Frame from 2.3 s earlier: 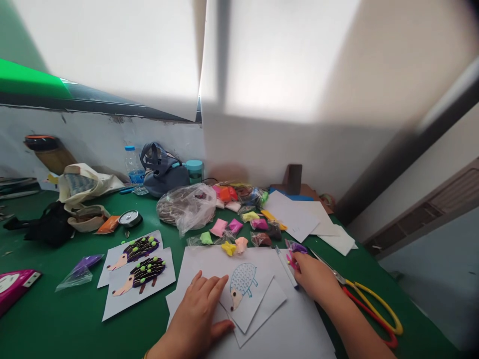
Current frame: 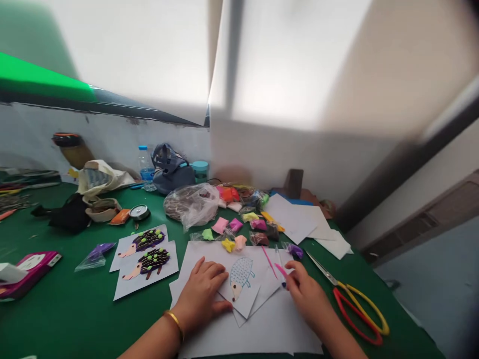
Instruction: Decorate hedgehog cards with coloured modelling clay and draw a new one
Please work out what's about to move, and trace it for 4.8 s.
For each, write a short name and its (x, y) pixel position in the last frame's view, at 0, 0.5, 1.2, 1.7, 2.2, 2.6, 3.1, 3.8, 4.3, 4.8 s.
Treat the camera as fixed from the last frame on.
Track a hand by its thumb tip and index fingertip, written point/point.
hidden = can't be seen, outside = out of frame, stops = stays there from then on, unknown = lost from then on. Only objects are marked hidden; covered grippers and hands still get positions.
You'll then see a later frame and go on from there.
flat pink clay knife: (283, 272) (254, 293) (253, 310) (253, 313) (251, 314) stops
left hand: (229, 308)/(231, 277) (226, 305)/(231, 299) (227, 299)/(233, 300) stops
right hand: (290, 276)/(286, 271) (253, 290)/(248, 294) (250, 304)/(245, 305) (251, 308)/(244, 307) (252, 309)/(244, 308) stops

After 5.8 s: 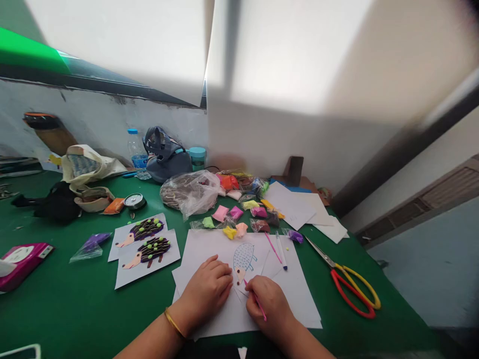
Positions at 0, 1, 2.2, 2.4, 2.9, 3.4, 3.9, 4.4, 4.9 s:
flat pink clay knife: (256, 299) hidden (279, 252) stops
bag of light green clay: (207, 222) (207, 222) (207, 222) (207, 222) (207, 222) (211, 221) (208, 222) (220, 225) (221, 228)
left hand: (230, 282)/(235, 285) (226, 276)/(228, 255) (225, 277)/(229, 262) (225, 277)/(230, 264) (221, 274)/(229, 252) (213, 232)/(216, 222) (201, 230)/(203, 223) (212, 233)/(213, 227) (215, 236)/(217, 230)
right hand: (257, 297)/(248, 294) (276, 267)/(266, 259) (244, 265)/(231, 254) (244, 266)/(231, 256) (268, 255)/(257, 242) (271, 252)/(261, 242) (269, 253)/(259, 243) (269, 252)/(259, 242) (265, 239)/(258, 231)

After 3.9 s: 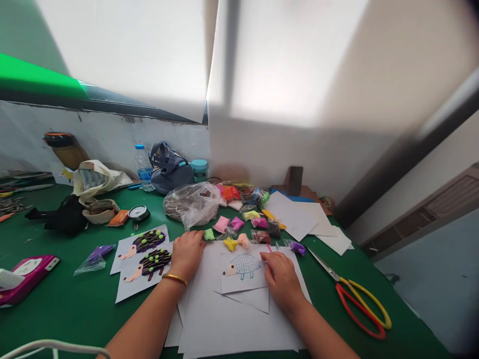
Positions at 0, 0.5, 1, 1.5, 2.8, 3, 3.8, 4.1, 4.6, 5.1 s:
bag of light green clay: (209, 234) (220, 238) (221, 241) stops
bag of magenta clay: (260, 222) (260, 222) (260, 222) (257, 220) (251, 269) (251, 271) (253, 265) (256, 252) (257, 238) (259, 238)
left hand: (202, 242)/(204, 234) (213, 245)/(214, 239) (216, 248)/(218, 242) (214, 248)/(216, 239) (247, 267)/(248, 268) (248, 268)/(244, 271) (236, 257)/(237, 262) (231, 252)/(230, 259) (231, 250)/(230, 263) (236, 279)/(235, 282)
right hand: (270, 266)/(260, 255) (270, 265)/(260, 255) (266, 251)/(259, 242) (261, 222)/(259, 219) (250, 273)/(246, 266) (250, 274)/(246, 267) (251, 269)/(248, 264) (259, 256)/(254, 251) (265, 247)/(255, 230) (256, 270)/(245, 262)

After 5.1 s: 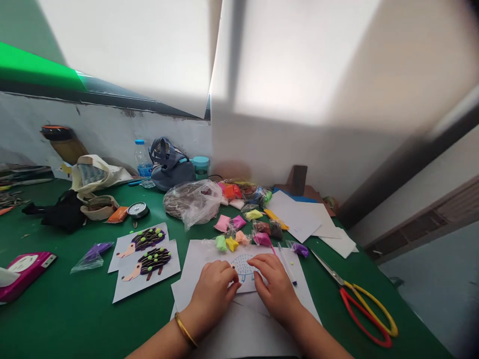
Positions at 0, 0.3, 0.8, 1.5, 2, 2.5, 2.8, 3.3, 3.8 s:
left hand: (237, 281)/(237, 284) (233, 298)/(230, 290) (225, 301)/(227, 303) (225, 297)/(226, 303) (225, 297)/(227, 301) (224, 298)/(226, 302) (224, 300)/(226, 303) (221, 293)/(222, 297) (231, 305)/(234, 301)
right hand: (259, 272)/(247, 263) (258, 283)/(246, 274) (241, 300)/(228, 290) (243, 301)/(229, 291) (251, 293)/(235, 283) (242, 299)/(232, 297) (249, 285)/(239, 284) (240, 296)/(240, 299) (268, 276)/(264, 273)

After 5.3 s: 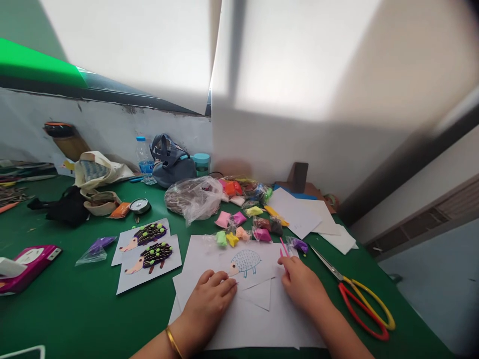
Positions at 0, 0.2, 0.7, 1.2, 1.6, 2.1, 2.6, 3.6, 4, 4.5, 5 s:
flat pink clay knife: (283, 263) (272, 278) (249, 302) (245, 302) (245, 304) (255, 296) (260, 295) (279, 265) stops
small piece of magenta clay: hidden hidden (235, 287) (235, 287) (236, 287) (244, 277) (239, 280) hidden hidden hidden hidden
left hand: (234, 292)/(239, 288) (232, 291)/(238, 287) (234, 296)/(237, 292) (235, 296)/(237, 292) (235, 296)/(237, 292) (234, 297)/(237, 295) (239, 284)/(240, 280) (239, 281)/(237, 284) (233, 275)/(232, 276) (225, 294)/(227, 297) (218, 280)/(222, 283)
right hand: (290, 273)/(279, 265) (277, 273)/(266, 270) (247, 298)/(241, 298) (249, 299)/(243, 303) (253, 307)/(244, 306) (253, 292)/(247, 295) (251, 293)/(249, 294) (291, 271)/(273, 259) (249, 285)/(243, 287) (239, 284)/(237, 287) (243, 281)/(239, 284)

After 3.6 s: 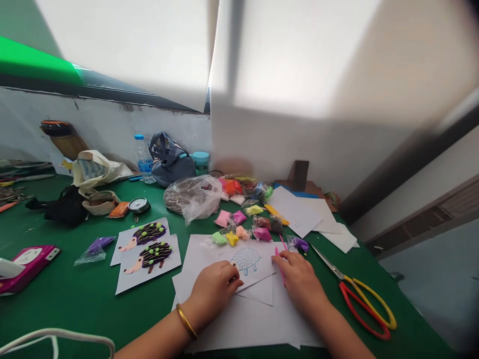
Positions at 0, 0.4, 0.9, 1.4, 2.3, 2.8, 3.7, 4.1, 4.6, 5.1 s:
left hand: (239, 281)/(237, 284) (233, 274)/(232, 275) (225, 294)/(227, 297) (218, 280)/(222, 282) (225, 276)/(227, 278) (236, 282)/(237, 286) (234, 300)/(238, 288) stops
right hand: (291, 270)/(273, 258) (250, 285)/(243, 286) (239, 284)/(237, 287) (243, 280)/(239, 284) (262, 258)/(260, 262) (278, 255)/(270, 251) (251, 289)/(243, 286) (253, 289)/(242, 285) (251, 297)/(239, 288) (250, 295)/(239, 287)

